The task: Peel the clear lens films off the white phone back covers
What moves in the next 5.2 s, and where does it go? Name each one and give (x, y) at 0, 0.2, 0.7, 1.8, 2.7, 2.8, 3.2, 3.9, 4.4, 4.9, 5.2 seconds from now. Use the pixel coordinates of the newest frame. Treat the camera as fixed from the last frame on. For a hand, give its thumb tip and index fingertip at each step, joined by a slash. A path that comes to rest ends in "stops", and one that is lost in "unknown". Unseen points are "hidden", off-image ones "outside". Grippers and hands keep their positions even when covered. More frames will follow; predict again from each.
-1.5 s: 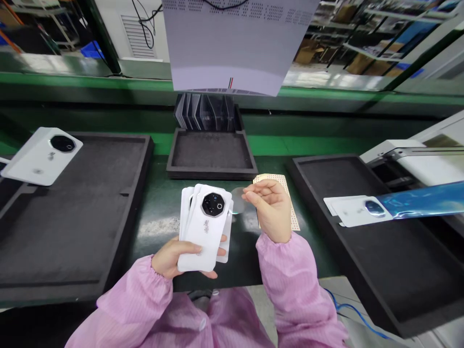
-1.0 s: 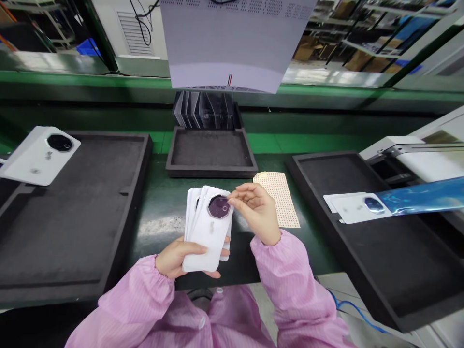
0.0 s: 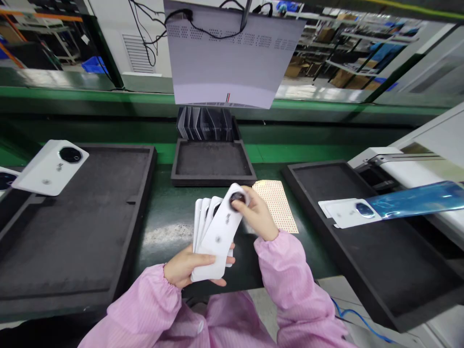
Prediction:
stack of white phone back covers: (207, 235) (194, 230) (203, 238) (206, 238) (209, 241) (209, 241) (209, 242) (209, 243) (175, 224) (207, 241) (209, 242)
white phone back cover: (220, 233) (265, 195) (235, 244) (235, 244) (235, 244) (235, 244) (235, 244) (235, 244) (235, 244) hidden hidden
white phone back cover: (208, 222) (195, 232) (206, 239) (211, 238) (215, 242) (214, 242) (214, 242) (216, 244) (231, 221) (232, 246) (232, 246)
white phone back cover: hidden hidden hidden hidden hidden hidden hidden hidden (179, 224) (210, 242) (214, 243)
clear round lens film: (237, 201) (283, 186) hidden hidden hidden hidden hidden hidden hidden hidden hidden
clear round lens film: hidden (198, 201) (215, 212) (243, 209) (225, 218) (225, 218) (225, 219) (225, 219) (244, 202) hidden hidden
clear round lens film: hidden hidden hidden hidden hidden hidden hidden hidden (174, 196) (220, 218) (225, 222)
left hand: (218, 259)/(228, 240) (200, 250)/(210, 227) (210, 260)/(221, 240) (209, 259)/(223, 241) (214, 264)/(228, 249) (214, 264)/(228, 249) (214, 263)/(228, 248) (214, 264)/(227, 247) (186, 242)/(193, 214) (214, 261)/(225, 243) (216, 265)/(226, 247)
right hand: (236, 200)/(238, 188) (283, 182)/(278, 175) (233, 202)/(232, 200) (248, 205)/(256, 197) (232, 212)/(239, 197) (234, 211)/(240, 196) (230, 212)/(237, 197) (220, 221)/(223, 201) (242, 199)/(243, 192) (226, 212)/(227, 206) (227, 215)/(231, 212)

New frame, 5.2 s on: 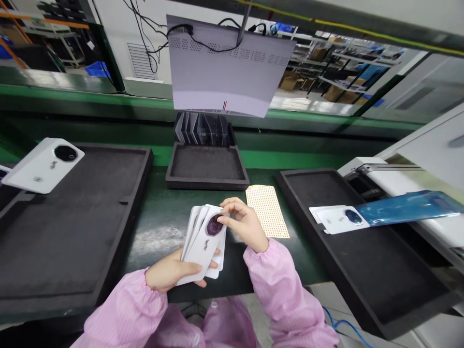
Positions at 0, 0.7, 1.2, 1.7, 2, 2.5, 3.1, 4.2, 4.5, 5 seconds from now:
stack of white phone back covers: (199, 245) (194, 240) (197, 244) (197, 245) (197, 244) (193, 239) (193, 239) (193, 237) (195, 241) (197, 242)
white phone back cover: (204, 246) (197, 241) (200, 245) (201, 246) (201, 246) (209, 237) (220, 242) stops
white phone back cover: hidden hidden hidden hidden hidden (198, 224) (195, 239) (195, 238) (198, 242) (200, 244)
clear round lens film: (215, 224) (228, 211) (212, 220) (212, 221) (212, 223) (229, 207) (219, 221) (219, 221) (219, 221) hidden
clear round lens film: hidden hidden hidden hidden hidden hidden (201, 213) (237, 253) (237, 215) (236, 212)
left hand: (205, 267)/(216, 250) (197, 262)/(212, 246) (200, 267)/(217, 251) (200, 267)/(216, 251) (201, 268)/(216, 251) (201, 265)/(216, 249) (197, 260)/(212, 242) (197, 255)/(212, 244) (197, 261)/(215, 249) (198, 261)/(217, 250)
right hand: (218, 217)/(222, 214) (235, 208)/(245, 200) (223, 216)/(232, 205) (222, 218)/(231, 206) (220, 217)/(225, 208) (231, 205)/(235, 198) (223, 210)/(221, 202) (241, 234)/(249, 229) (245, 205)/(254, 201) (242, 206)/(253, 198)

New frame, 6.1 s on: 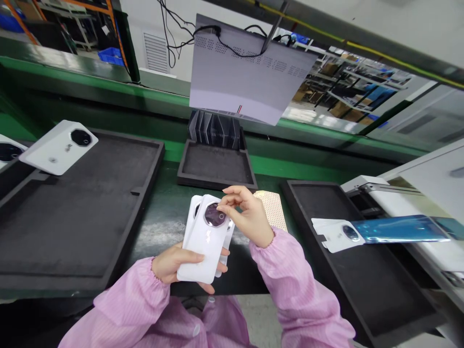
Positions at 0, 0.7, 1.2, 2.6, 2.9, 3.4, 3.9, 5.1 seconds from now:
stack of white phone back covers: (202, 239) (197, 235) (195, 229) (197, 230) (199, 234) (201, 233) (200, 234) (194, 233)
white phone back cover: (205, 239) (208, 234) (222, 239) stops
white phone back cover: hidden (197, 220) (197, 229) (199, 229) (201, 234) (203, 233) (202, 234) (208, 227)
clear round lens film: (215, 215) (222, 204) (221, 219) (224, 221) (224, 221) (224, 221) (224, 221) hidden
clear round lens film: hidden hidden (200, 202) (215, 277) (237, 199) (232, 196) (218, 204) (224, 195)
left hand: (205, 259)/(223, 245) (206, 264)/(223, 249) (199, 251)/(212, 230) (202, 254)/(214, 238) (202, 259)/(218, 241) (203, 258)/(219, 241) (202, 259)/(218, 241) (203, 261)/(217, 236)
right hand: (219, 207)/(224, 194) (226, 205)/(229, 193) (220, 219)/(225, 209) (225, 263)/(228, 273) (247, 192)/(253, 185) (240, 190)/(242, 181) (231, 197)/(232, 189) (221, 199)/(223, 188)

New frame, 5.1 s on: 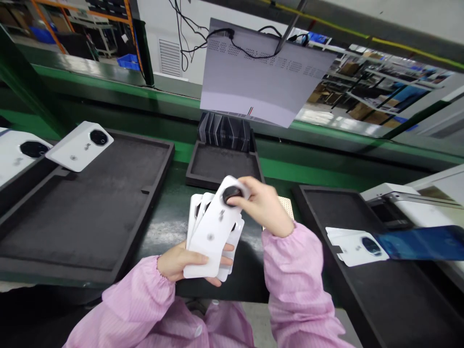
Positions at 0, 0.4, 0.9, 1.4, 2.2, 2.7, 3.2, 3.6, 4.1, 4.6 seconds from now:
white phone back cover: (215, 228) (241, 216) (232, 238) stops
white phone back cover: (202, 215) (206, 234) (208, 235) stops
clear round lens film: (233, 196) (246, 200) hidden hidden hidden hidden hidden hidden hidden hidden
clear round lens film: hidden (210, 210) (214, 211) (219, 214) (261, 197) (255, 196) (238, 202) (226, 204) (214, 208) (218, 209)
right hand: (229, 200)/(232, 189) (247, 198)/(248, 196) (227, 199)/(229, 195) (227, 209)/(229, 216) (282, 197)/(283, 193) (274, 194)/(274, 190) (251, 199)/(250, 196) (242, 198)/(240, 195) (227, 204)/(221, 204) (218, 215)/(215, 199)

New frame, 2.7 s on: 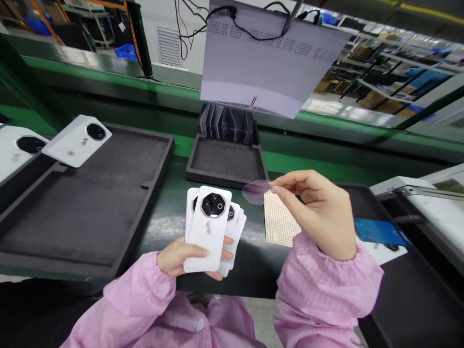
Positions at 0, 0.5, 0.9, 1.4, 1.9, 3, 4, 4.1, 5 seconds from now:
white phone back cover: (207, 229) (208, 229) (208, 229) (207, 230) (210, 231) (232, 234) stops
clear round lens film: (257, 191) (239, 197) (226, 200) (213, 204) (218, 205) (231, 212) stops
clear round lens film: hidden hidden hidden hidden hidden (211, 208) (237, 259) (246, 244) (247, 200)
left hand: (208, 254)/(225, 238) (208, 254)/(225, 238) (208, 255)/(225, 238) (208, 254)/(224, 235) (210, 257)/(225, 234) (210, 260)/(228, 242) (208, 253)/(224, 243) (208, 256)/(225, 245) (210, 257)/(228, 248)
right hand: (277, 189)/(277, 186) (252, 195)/(251, 192) (243, 194)/(241, 190) (227, 200)/(221, 200) (218, 211)/(215, 194) (233, 198)/(234, 192) (249, 252)/(250, 265) (264, 245)/(268, 255) (260, 192)/(256, 190)

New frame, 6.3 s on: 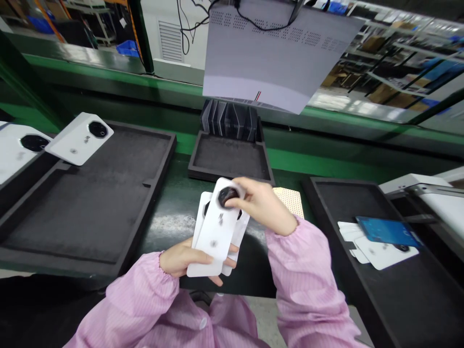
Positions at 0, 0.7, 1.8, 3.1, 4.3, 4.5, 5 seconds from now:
stack of white phone back covers: (203, 230) (206, 237) (218, 243) (210, 240) stops
white phone back cover: (216, 228) (233, 236) stops
clear round lens film: (228, 198) (230, 215) hidden hidden hidden hidden hidden
clear round lens film: hidden (211, 212) (225, 227) (240, 203) (217, 230) (216, 216) (216, 215)
left hand: (214, 262)/(233, 246) (209, 264)/(232, 256) (221, 268)/(234, 263) (214, 263)/(231, 260) (213, 259)/(229, 254) (215, 261)/(230, 261) (215, 261)/(230, 261)
right hand: (228, 200)/(228, 188) (234, 201)/(231, 191) (229, 214)/(228, 216) (248, 202)/(250, 195) (232, 226)/(223, 227) (227, 210)/(225, 200) (226, 204)/(222, 195)

